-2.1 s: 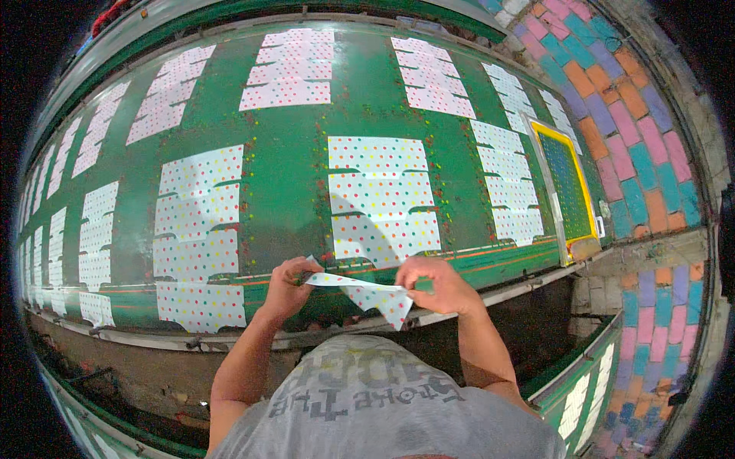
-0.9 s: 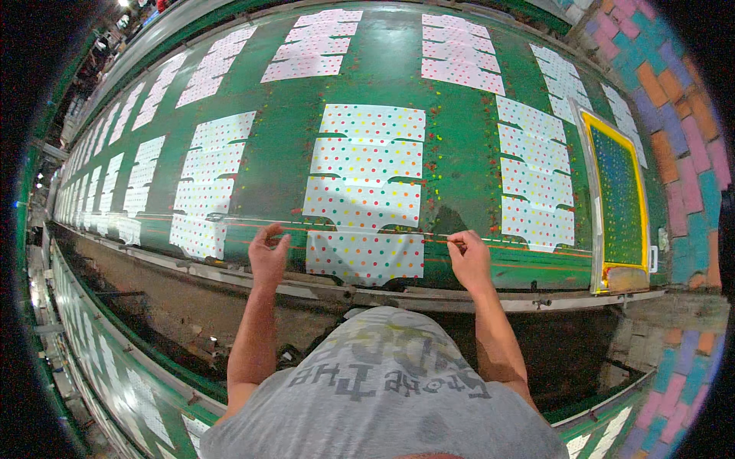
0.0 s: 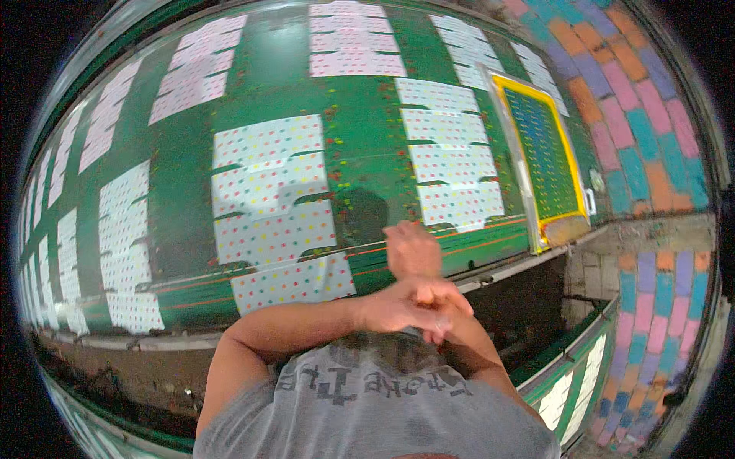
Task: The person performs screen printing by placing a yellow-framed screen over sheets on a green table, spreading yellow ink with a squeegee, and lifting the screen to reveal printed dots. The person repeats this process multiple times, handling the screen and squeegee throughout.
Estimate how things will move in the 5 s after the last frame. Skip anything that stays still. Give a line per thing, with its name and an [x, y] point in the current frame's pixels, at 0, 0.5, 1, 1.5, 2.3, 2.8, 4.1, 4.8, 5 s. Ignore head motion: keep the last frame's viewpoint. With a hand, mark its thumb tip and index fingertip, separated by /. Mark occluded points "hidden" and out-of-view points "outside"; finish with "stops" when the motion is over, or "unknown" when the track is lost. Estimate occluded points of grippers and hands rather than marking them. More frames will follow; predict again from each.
white polka-dot fabric piece: [436, 96] [436, 96] [436, 96] [426, 102] [417, 146] [486, 257] [465, 243] stops
left hand: [445, 316]/[464, 306] [418, 203]/[412, 192] [387, 206]/[372, 183] [390, 208]/[372, 185] [392, 198]/[368, 169] [428, 251]/[433, 239] [405, 240]/[389, 229] [465, 219]/[466, 207] [517, 234]/[523, 225]
right hand: [393, 243]/[392, 236] [451, 198]/[451, 196] [478, 99]/[477, 100] [468, 93]/[467, 93] [448, 191]/[454, 184] [528, 250]/[533, 246] [507, 226]/[506, 221] [527, 246]/[530, 244] [542, 249]/[548, 246]

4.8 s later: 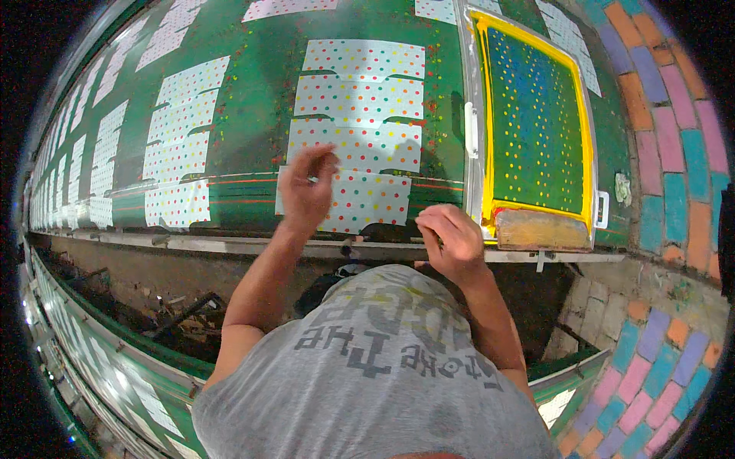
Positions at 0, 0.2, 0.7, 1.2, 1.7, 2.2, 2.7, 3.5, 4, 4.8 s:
yellow-framed printing screen with squeegee: [534, 129] [534, 129] [534, 129] [534, 129] [534, 139] [521, 134] [544, 132] [593, 162] [590, 155] [610, 178]
left hand: [331, 163]/[332, 147] [419, 202]/[427, 190] [507, 214]/[512, 202] [440, 142]/[423, 120] [431, 130]/[416, 126] [424, 128]/[406, 132] [435, 124]/[423, 127] [550, 164]/[536, 168] [567, 161]/[560, 167] [587, 256]/[574, 250]
right hand: [424, 224]/[425, 221] [463, 239]/[470, 238] [564, 247]/[567, 244] [578, 248]/[581, 243] [598, 226]/[605, 214] [589, 212]/[589, 200] [617, 214]/[614, 201] [641, 214]/[639, 203] [643, 199]/[640, 189] [639, 178]/[634, 168]

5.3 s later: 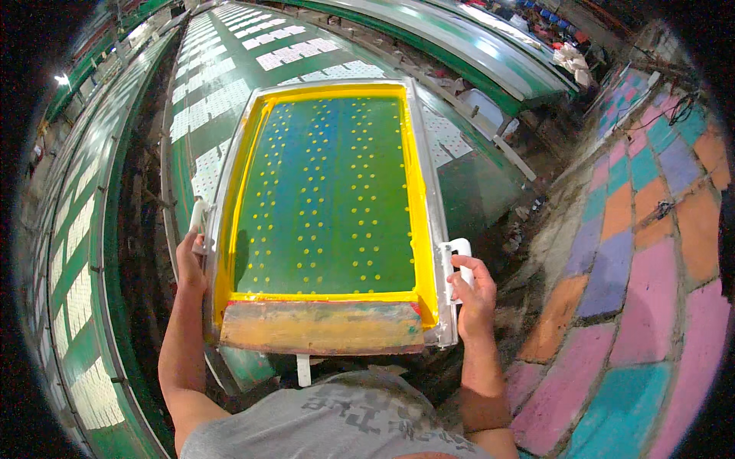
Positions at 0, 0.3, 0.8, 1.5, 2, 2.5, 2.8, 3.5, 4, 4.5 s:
yellow-framed printing screen with squeegee: [327, 207] [363, 184] [376, 173] [371, 188] [354, 192] [342, 213] [332, 239] [328, 232] [318, 191] [270, 267]
left hand: [193, 225]/[206, 232] [221, 192]/[234, 199] [230, 175]/[245, 183] [231, 204]/[248, 212] [245, 213]/[255, 219] [243, 253]/[252, 258] [221, 310]/[229, 310] [237, 363]/[253, 367] [240, 405]/[258, 406] outside
right hand: [453, 278]/[454, 260] [486, 260]/[489, 242] [490, 261]/[493, 243] [502, 251]/[503, 233] [507, 248]/[508, 230] [504, 241]/[502, 221] [489, 251]/[482, 227] [481, 196]/[463, 178] [437, 141]/[415, 131] [362, 177]/[340, 176]

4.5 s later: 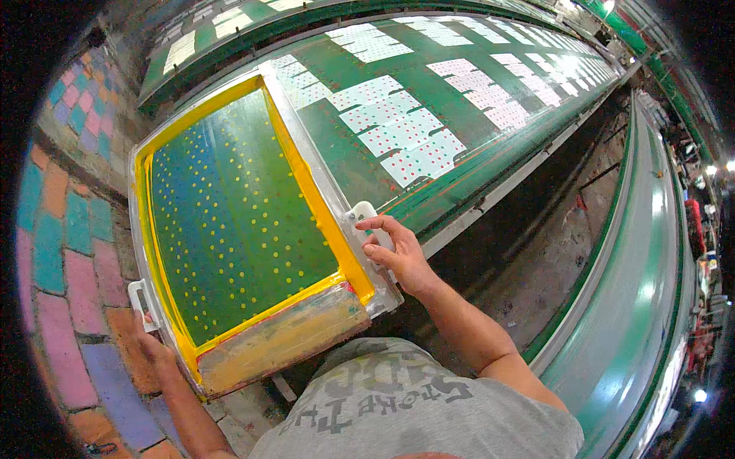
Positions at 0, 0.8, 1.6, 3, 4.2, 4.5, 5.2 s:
yellow-framed printing screen with squeegee: [241, 227] [413, 119] [443, 139] [461, 119] stops
white polka-dot fabric piece: hidden [277, 104] [277, 104] [277, 104] [277, 104] [279, 104] [212, 109]
left hand: [134, 312]/[145, 313] [302, 124]/[304, 133] [371, 124]/[364, 131] [185, 296]/[170, 298] [189, 312]/[172, 315] [191, 310]/[172, 313] [195, 306]/[175, 310]
right hand: [368, 252]/[361, 229] [540, 154]/[536, 143] [546, 174]/[542, 168] [417, 104]/[420, 101] [325, 92]/[329, 87] [327, 92]/[329, 89] [195, 80]/[193, 82]

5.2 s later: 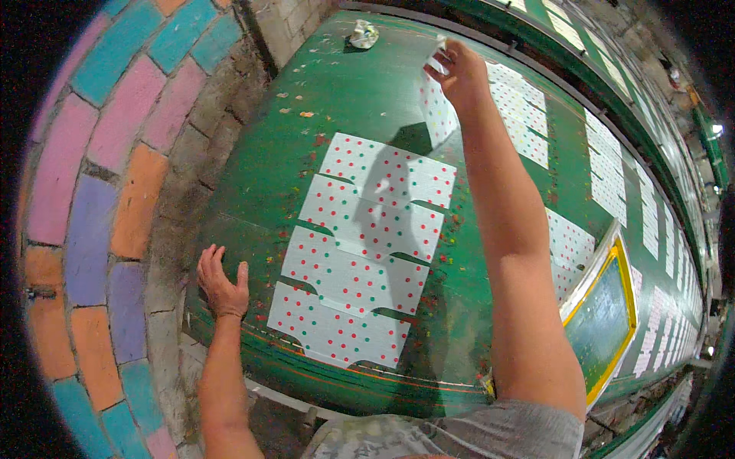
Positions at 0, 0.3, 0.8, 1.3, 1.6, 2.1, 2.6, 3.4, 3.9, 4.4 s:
white polka-dot fabric piece: [438, 101] [366, 45] [375, 99] stops
left hand: [242, 264]/[220, 247] [243, 267]/[220, 250] [245, 264]/[223, 247] [239, 255]/[217, 240] [229, 251]/[211, 239] [224, 268]/[208, 253] [156, 280]/[154, 271] [170, 240]/[173, 233] [225, 197]/[232, 193] [330, 94]/[334, 92]
right hand: [449, 40]/[444, 40] [420, 2]/[413, 3] [462, 91]/[463, 91] [552, 258]/[553, 243] [552, 371]/[557, 362] [469, 395]/[470, 390] [228, 320]/[212, 305] [235, 294]/[231, 269] [238, 297]/[236, 274] [246, 295]/[254, 280]

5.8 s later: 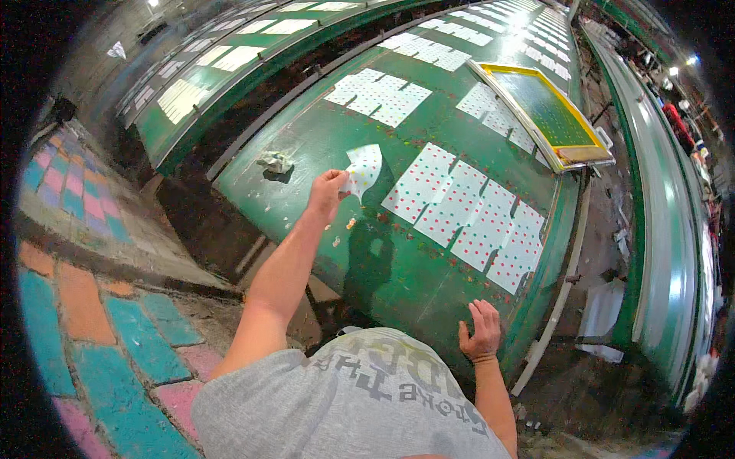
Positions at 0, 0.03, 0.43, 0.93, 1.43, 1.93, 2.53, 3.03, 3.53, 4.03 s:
white polka-dot fabric piece: [363, 170] [362, 171] [330, 146] [286, 104] [311, 146] stops
left hand: [346, 175]/[347, 179] [342, 169]/[345, 172] [299, 115]/[308, 115] [274, 108]/[281, 103] [331, 190]/[335, 193] [392, 251]/[391, 259] [475, 314]/[468, 314] [489, 304]/[490, 284] [482, 300]/[479, 283] [473, 302]/[465, 287]
right hand: [464, 324]/[472, 305] [464, 323]/[473, 304] [444, 303]/[454, 283] [380, 285]/[387, 264] [403, 301]/[407, 281] [453, 326]/[456, 312] [501, 352]/[505, 342] [585, 377]/[590, 370] [587, 382]/[590, 378] [608, 309]/[611, 306]

